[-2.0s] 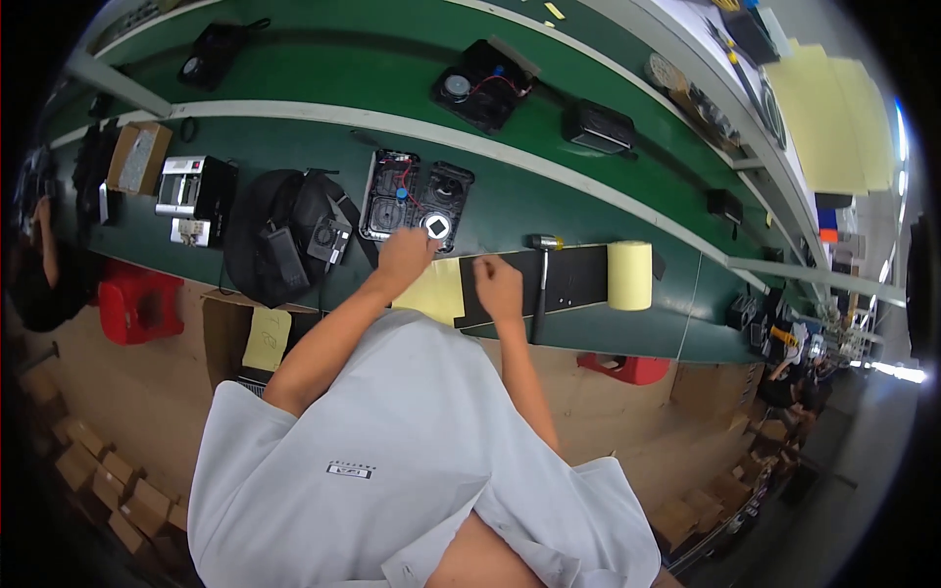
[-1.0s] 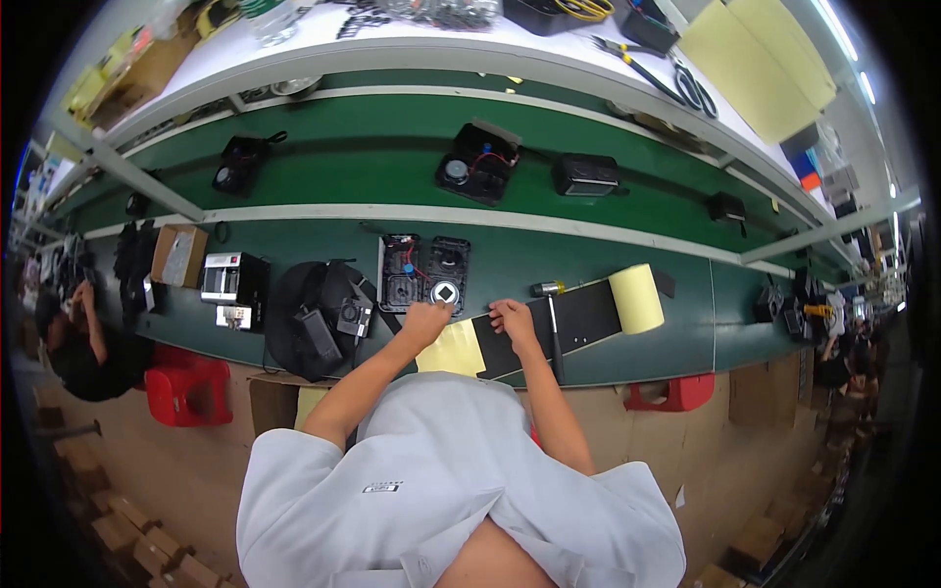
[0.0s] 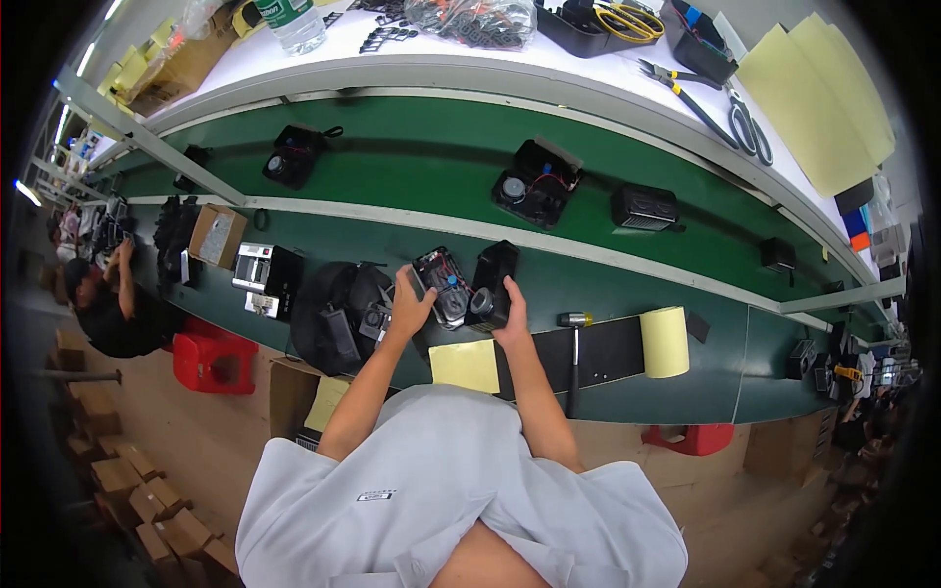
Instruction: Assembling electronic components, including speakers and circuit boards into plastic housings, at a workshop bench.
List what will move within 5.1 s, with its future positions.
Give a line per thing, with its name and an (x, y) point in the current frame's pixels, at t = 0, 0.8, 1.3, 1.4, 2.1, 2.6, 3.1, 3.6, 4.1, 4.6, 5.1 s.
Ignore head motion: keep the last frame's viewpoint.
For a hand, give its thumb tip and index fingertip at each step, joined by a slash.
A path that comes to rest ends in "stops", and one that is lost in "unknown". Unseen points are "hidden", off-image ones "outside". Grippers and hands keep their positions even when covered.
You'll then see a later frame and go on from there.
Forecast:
black plastic speaker housing: (465, 285) (458, 281) (463, 282) (464, 281) (464, 283) (462, 281) (463, 281) (472, 276) (506, 282) (494, 293) (489, 300)
left hand: (431, 289)/(414, 265) (426, 278)/(419, 263) (442, 280)/(432, 274) (442, 280)/(433, 274) (447, 283)/(432, 273) (441, 281)/(426, 270) (425, 275)/(426, 272) (434, 266)/(427, 258) (477, 251)/(471, 258) (469, 253)/(463, 261) (472, 256)/(466, 266)
right hand: (507, 278)/(494, 276) (463, 271)/(475, 239) (459, 296)/(461, 252) (459, 298)/(459, 254) (453, 299)/(454, 256) (453, 300)/(451, 257) (455, 303)/(450, 260) (457, 293)/(484, 254) (531, 262)/(540, 258) (530, 264)/(530, 274) (530, 277)/(530, 284)

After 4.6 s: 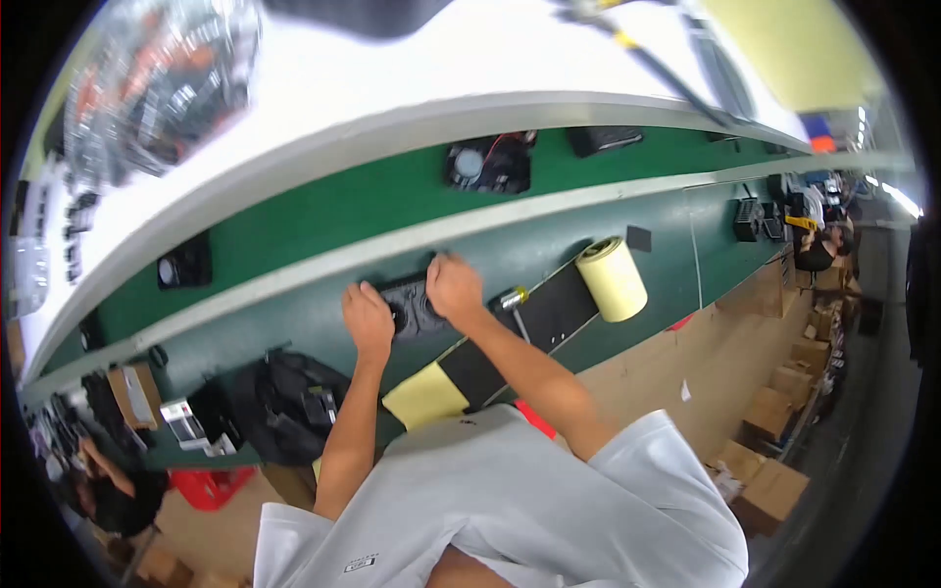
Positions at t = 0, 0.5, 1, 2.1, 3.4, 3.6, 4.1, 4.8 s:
black plastic speaker housing: (410, 306) (420, 323) (431, 332) (443, 300) (438, 309) (430, 310) (428, 311) (438, 303)
small mallet with yellow and black head: (520, 320) (520, 320) (506, 317) hidden (497, 297) (489, 290) (511, 307) (525, 323)
left hand: (363, 283)/(362, 291) (368, 285)/(367, 295) (384, 298)/(360, 286) (398, 329)/(391, 263) (449, 314)/(428, 264) (445, 312)/(419, 262) (449, 313)/(435, 263) (426, 328)/(404, 270)
right hand: (433, 260)/(437, 265) (439, 273)/(442, 276) (507, 285)/(510, 282) (436, 306)/(427, 252) (494, 295)/(488, 304) (486, 290)/(482, 299) (507, 307)/(510, 316) (442, 340)/(446, 327)

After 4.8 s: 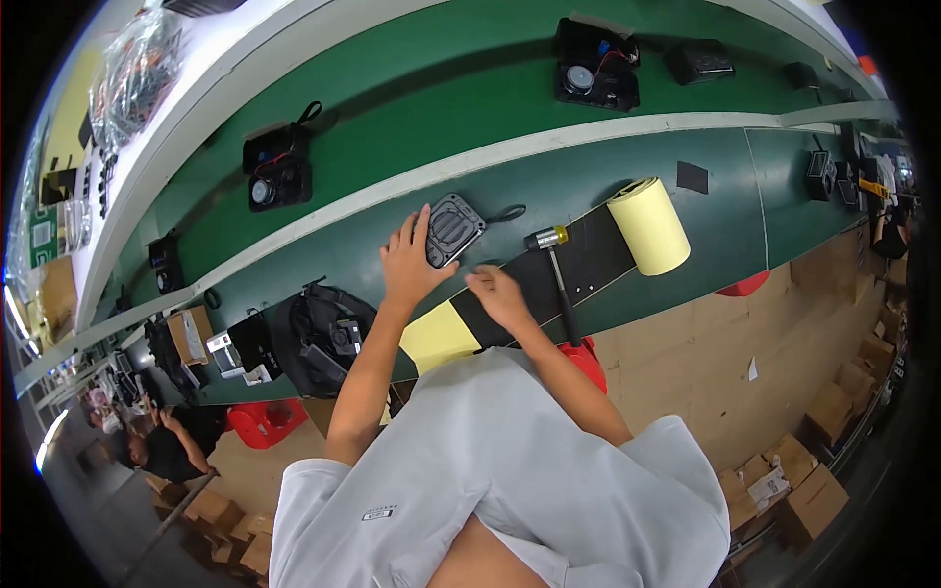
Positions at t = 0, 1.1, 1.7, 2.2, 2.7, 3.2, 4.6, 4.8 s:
black plastic speaker housing: (441, 235) (462, 82) (532, 62) stops
black plastic speaker housing: (597, 65) (597, 65) (608, 67) (607, 71) (413, 267) (391, 259) (374, 273) (374, 273)
small black foam pad: hidden hidden hidden hidden hidden hidden (457, 268) (417, 291)
left hand: (451, 267)/(425, 207) (414, 141)/(397, 106) (595, 58)/(596, 47) (601, 69)/(597, 62) (416, 275)/(402, 276) (394, 265)/(385, 262) (453, 343)/(456, 310) (459, 346)/(458, 311)
right hand: (469, 280)/(478, 267) (434, 96)/(437, 111) (520, 190)/(512, 214) (581, 256)/(574, 279) (562, 254)/(565, 266) (452, 291)/(471, 277) (460, 271)/(461, 272) (422, 292)/(421, 287)

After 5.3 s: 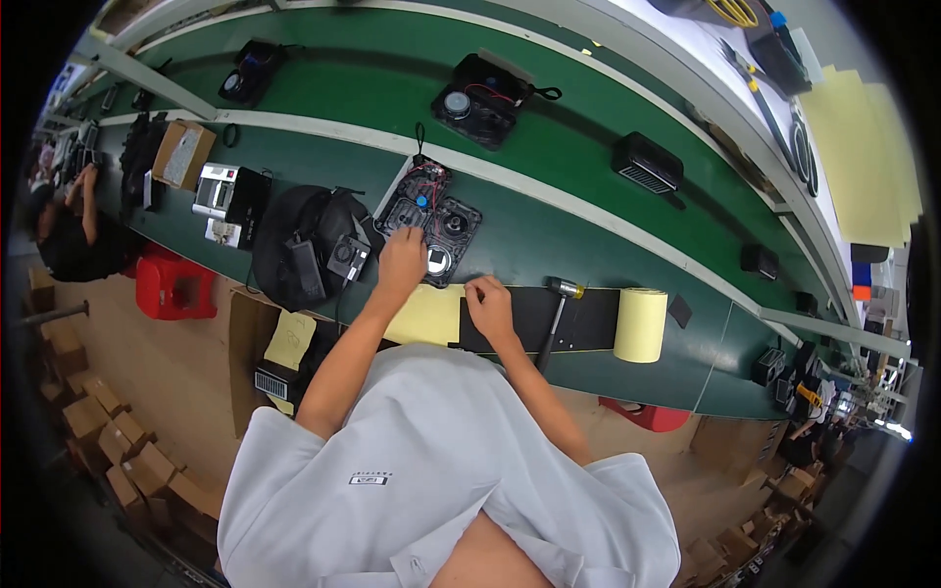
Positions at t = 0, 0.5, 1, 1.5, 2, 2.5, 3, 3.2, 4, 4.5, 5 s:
black plastic speaker housing: (428, 219) (453, 240) (486, 243) (489, 237) (491, 235) (492, 238) (485, 236) (489, 238) (461, 227) (455, 221) (451, 214)
left hand: (426, 246)/(422, 239) (439, 255)/(428, 245) (433, 232)/(432, 200) (464, 207)/(467, 192) (453, 194)/(452, 192) (460, 198)/(454, 195) (445, 199)/(444, 190) (455, 214)/(472, 208) (445, 221)/(442, 194) (450, 226)/(437, 188) (450, 227)/(432, 191)
right hand: (470, 287)/(470, 285) (489, 247)/(469, 244) (519, 253)/(506, 250) (520, 244)/(511, 243) (520, 241)/(510, 241) (515, 240)/(508, 236) (505, 237)/(505, 229) (505, 238)/(506, 229) (458, 224)/(506, 201) (447, 228)/(496, 194) (438, 238)/(482, 190)

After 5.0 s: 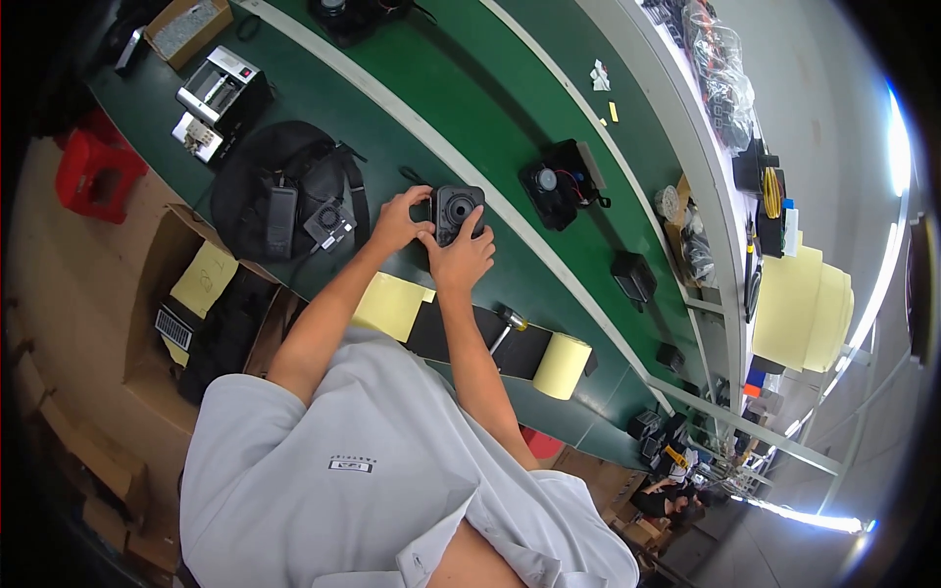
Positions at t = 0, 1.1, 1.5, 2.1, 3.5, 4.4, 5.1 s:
black plastic speaker housing: (454, 222) (474, 229) (473, 229) (472, 234) (462, 248) (563, 183) (570, 210)
left hand: (434, 229)/(431, 188) (455, 231)/(459, 185) (456, 231)/(459, 187) (442, 202)/(444, 198) (421, 192)/(417, 200) (541, 202)/(568, 186) (551, 219)/(569, 184)
right hand: (422, 236)/(483, 209) (445, 237)/(509, 216) (444, 239)/(507, 215) (443, 251)/(501, 210) (449, 246)/(462, 223) (499, 303)/(519, 299) (494, 326)/(496, 326)

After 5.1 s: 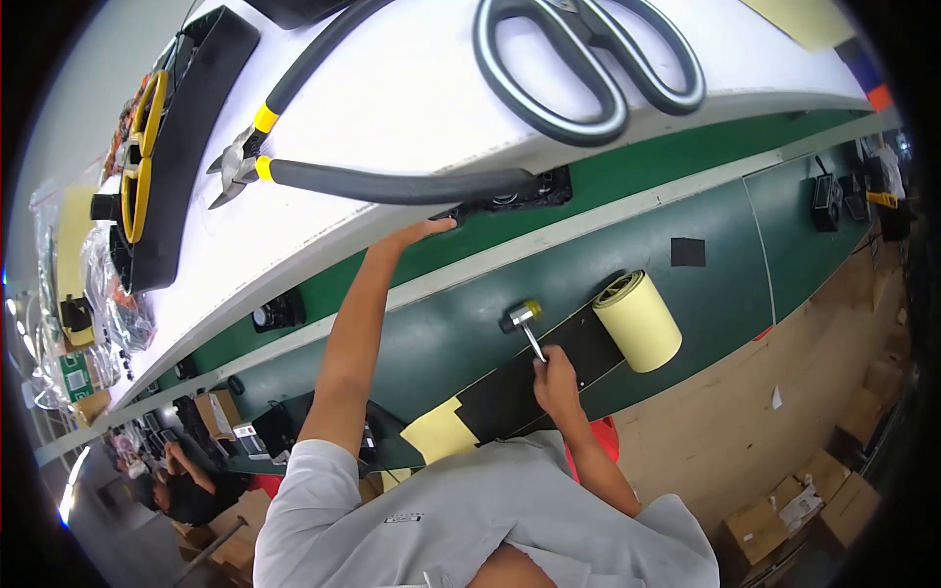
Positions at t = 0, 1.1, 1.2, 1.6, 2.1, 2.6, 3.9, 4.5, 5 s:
black plastic speaker housing: (441, 216) (434, 205) (441, 202) (447, 200) (464, 199) hidden (484, 199) stops
black plastic speaker housing: (526, 191) (526, 191) (526, 191) (526, 191) (526, 191) (579, 179) (409, 420) (300, 470) (353, 420)
small mallet with yellow and black head: (535, 345) (535, 348) (533, 362) (522, 372) (516, 369) (537, 389) stops
left hand: (457, 228)/(433, 176) (469, 215)/(464, 173) (472, 214)/(468, 173) (480, 212)/(476, 171) (484, 217)/(467, 169) (470, 386)/(467, 368) (389, 369)/(392, 359) (403, 403)/(395, 395) (400, 365)/(400, 370)
right hand: (537, 357)/(543, 350) (534, 355)/(535, 363) (530, 369)/(533, 375) (519, 380)/(528, 381) (509, 379)/(522, 377) (571, 148)/(557, 133) (471, 353)/(458, 316) (376, 374)/(361, 382) (481, 408)/(466, 391)

